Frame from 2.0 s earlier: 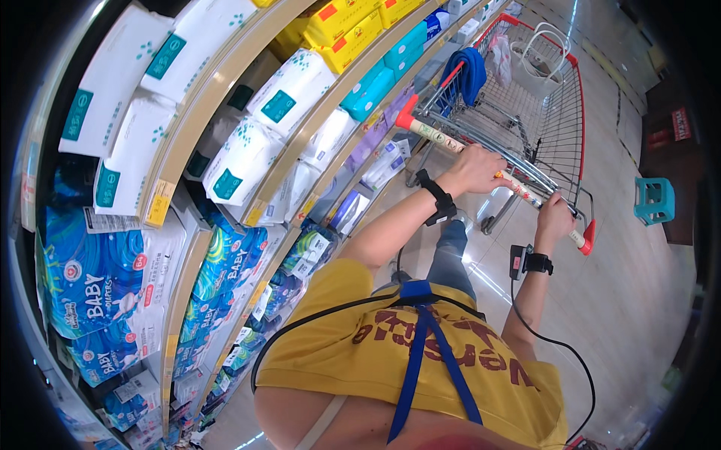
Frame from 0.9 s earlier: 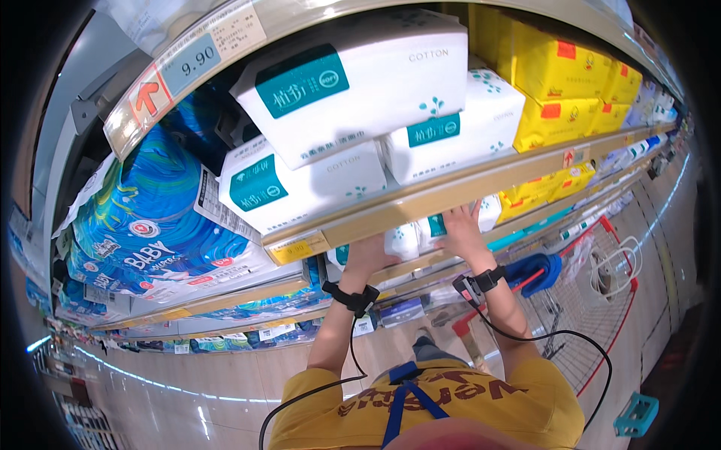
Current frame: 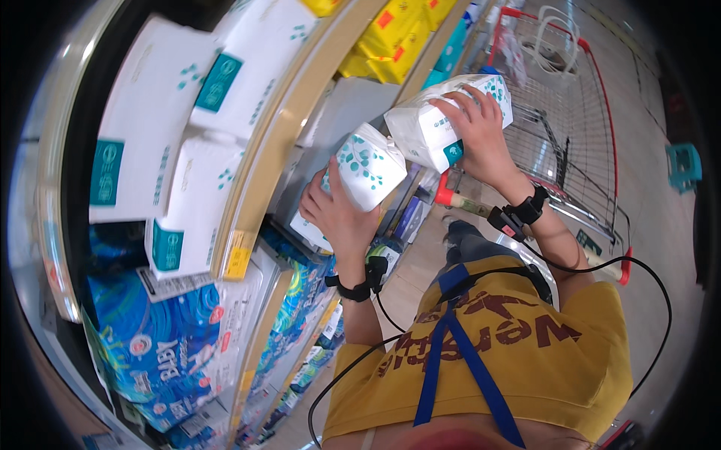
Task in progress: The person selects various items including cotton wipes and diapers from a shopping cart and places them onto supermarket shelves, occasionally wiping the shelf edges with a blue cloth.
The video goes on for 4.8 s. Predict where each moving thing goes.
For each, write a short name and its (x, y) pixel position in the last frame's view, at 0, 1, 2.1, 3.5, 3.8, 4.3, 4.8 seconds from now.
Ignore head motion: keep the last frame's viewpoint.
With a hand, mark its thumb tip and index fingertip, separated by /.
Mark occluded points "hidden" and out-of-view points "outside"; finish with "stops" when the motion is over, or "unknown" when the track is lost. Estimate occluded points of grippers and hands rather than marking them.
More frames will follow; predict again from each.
small white and teal cotton wipes pack: (355, 178) (542, 98) (547, 151) (557, 153) stops
small white and teal cotton wipes pack: (448, 118) (552, 154) hidden hidden hidden hidden hidden
large white and teal cotton wipes pack: (146, 118) hidden hidden (144, 147) (132, 228) (143, 215) (150, 241)
large white and teal cotton wipes pack: (194, 208) (194, 208) (194, 208) (194, 208) (194, 208) (203, 230) hidden
left hand: (372, 200)/(334, 160) (542, 115)/(541, 75) (544, 150)/(547, 135) (170, 223)/(149, 232) (158, 283)/(151, 296) (172, 273)/(176, 258) (208, 302)/(199, 289)
right hand: (460, 138)/(434, 104) (542, 157)/(549, 139) (561, 154)/(567, 153) (193, 108)/(201, 45) (178, 187)/(158, 135) (171, 191)/(155, 124) (189, 239)/(171, 158)

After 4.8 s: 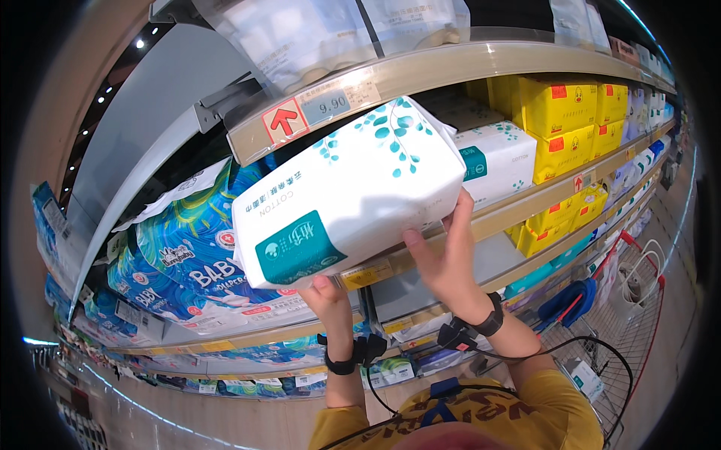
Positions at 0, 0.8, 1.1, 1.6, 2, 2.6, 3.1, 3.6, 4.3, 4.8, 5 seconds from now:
large white and teal cotton wipes pack: (347, 191) (631, 265) (637, 314) (589, 388) (599, 381) (603, 390) (603, 390) (603, 390) hidden hidden hidden
large white and teal cotton wipes pack: (493, 161) (493, 161) (493, 161) (493, 161) (493, 161) (493, 161) (480, 165) (520, 196) (601, 381) (602, 387) (609, 398)
left hand: (318, 270)/(310, 254) (582, 275)/(576, 257) (609, 302)/(600, 290) (566, 383)/(578, 371) (578, 375)/(577, 373) (573, 262)/(585, 247) (460, 204)/(421, 180) (492, 247)/(439, 215) (600, 362)/(599, 352) (592, 354)/(587, 354) (585, 306)/(584, 300)
right hand: (404, 229)/(442, 178) (644, 306)/(663, 294) (656, 351)/(646, 342) (610, 398)/(603, 399) (608, 399)/(613, 385) (583, 273)/(577, 262) (512, 182)/(533, 159) (574, 228)/(571, 201) (619, 391)/(619, 396) (629, 355)/(634, 353) (597, 307)/(600, 300)

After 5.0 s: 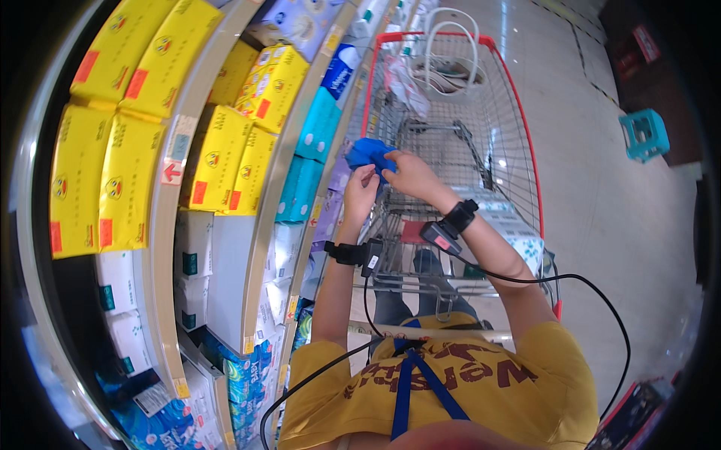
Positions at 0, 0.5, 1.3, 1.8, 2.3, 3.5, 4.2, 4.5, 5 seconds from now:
blue cleaning cloth: (371, 156) (366, 177) (150, 258) (168, 326) (195, 360) (271, 303) (262, 274) (299, 258) (356, 164)
left hand: (377, 174)/(373, 166) (353, 189)/(324, 172) (160, 344)/(140, 346) (174, 384)/(168, 381) (200, 395)/(193, 394) (237, 333)/(228, 329) (247, 305)/(223, 296) (306, 291)/(300, 267) (291, 225)/(271, 201)
right hand: (386, 173)/(388, 156) (354, 173)/(360, 157) (147, 301)/(108, 305) (160, 358)/(141, 356) (199, 383)/(177, 396) (244, 325)/(223, 321) (245, 292)/(229, 274) (283, 292)/(272, 263) (403, 206)/(391, 178)

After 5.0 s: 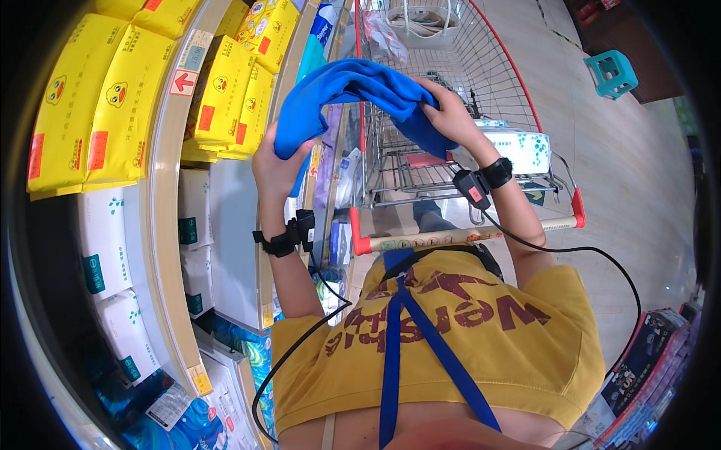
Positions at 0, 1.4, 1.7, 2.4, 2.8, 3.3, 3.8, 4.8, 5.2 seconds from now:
blue cleaning cloth: (360, 88) (369, 129) stops
large white and teal cotton wipes pack: (513, 152) (485, 106) (443, 110) (283, 249) (245, 281) (158, 357) (152, 356) (146, 355) (146, 355)
left hand: (310, 141)/(283, 123) (458, 142)/(422, 72) (418, 154)/(360, 84) (261, 281)/(221, 262) (269, 319)/(219, 313) (196, 392)/(178, 401) (180, 390)/(168, 389) (467, 139)/(458, 119) (470, 145)/(457, 144)
right hand: (423, 105)/(408, 80) (531, 117)/(524, 113) (506, 113)/(491, 79) (357, 238)/(322, 155) (271, 248)/(260, 205) (182, 332)/(134, 292) (155, 330)/(128, 314) (506, 140)/(517, 137) (506, 126)/(511, 139)

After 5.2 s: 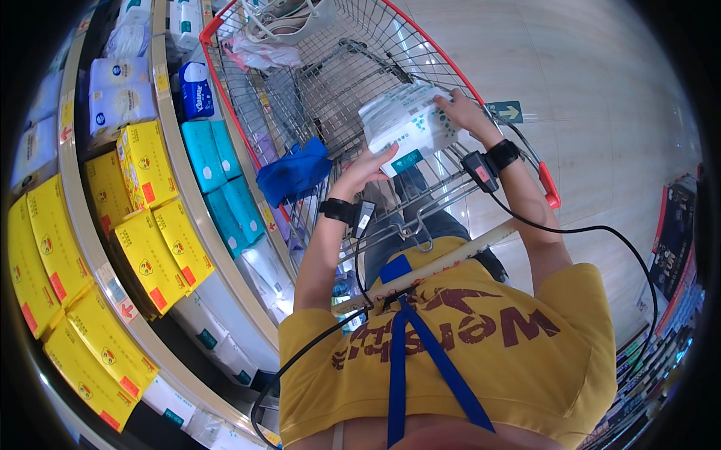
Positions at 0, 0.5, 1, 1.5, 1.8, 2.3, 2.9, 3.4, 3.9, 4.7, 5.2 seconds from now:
large white and teal cotton wipes pack: (410, 133) (252, 188) (226, 335) (197, 418) (187, 427) (178, 410) stops
large white and teal cotton wipes pack: hidden (409, 118) (409, 118) (409, 118) (409, 118) (409, 118) (409, 118) (403, 110) (373, 92) (229, 336) (224, 448)
left hand: (396, 146)/(386, 140) (249, 238)/(167, 214) (230, 367)/(186, 370) (238, 427)/(215, 428) (226, 424)/(223, 440) (217, 414)/(217, 425) (297, 225)/(284, 211) (410, 141)/(400, 132) (324, 98)/(326, 100) (220, 394)/(191, 372) outside
right hand: (433, 94)/(448, 98) (345, 181)/(339, 127) (312, 313)/(277, 279) (247, 400)/(192, 380) (189, 423)/(138, 400) (165, 401)/(136, 384) (353, 142)/(354, 118) (429, 107)/(437, 93) (415, 68)/(420, 85) (318, 309)/(298, 285) (256, 417)/(194, 414)

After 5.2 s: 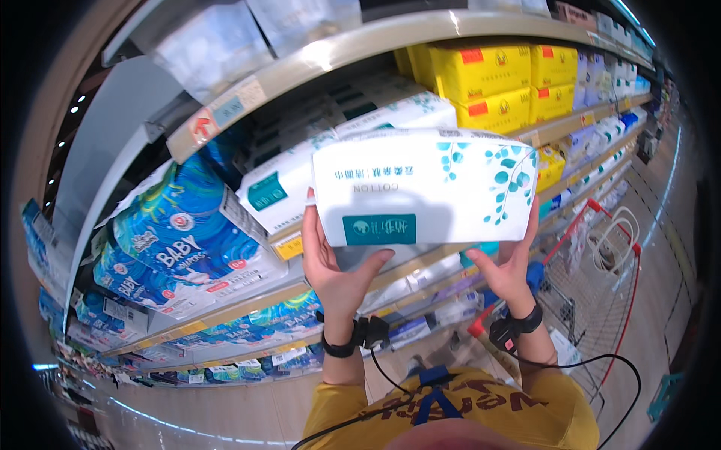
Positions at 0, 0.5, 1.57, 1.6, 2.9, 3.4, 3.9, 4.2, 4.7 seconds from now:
small white and teal cotton wipes pack: hidden hidden (567, 343) (568, 347) (599, 274) (515, 257) (406, 254) (358, 252) (357, 259)
large white and teal cotton wipes pack: (422, 188) (334, 122) (342, 113) stops
left hand: (382, 250)/(309, 199) (311, 167)/(269, 153) (583, 325)/(585, 310) (580, 331)/(579, 317) (597, 255)/(602, 237) (500, 242)/(505, 217) (379, 278)/(369, 262) (340, 273)/(330, 267) (349, 276)/(326, 278)
right hand: (464, 254)/(520, 193) (390, 140)/(412, 92) (583, 337)/(584, 337) (581, 343)/(582, 345) (598, 326)/(594, 313) (528, 314)/(526, 296) (440, 278)/(450, 241) (388, 257)/(392, 229) (408, 271)/(410, 247)

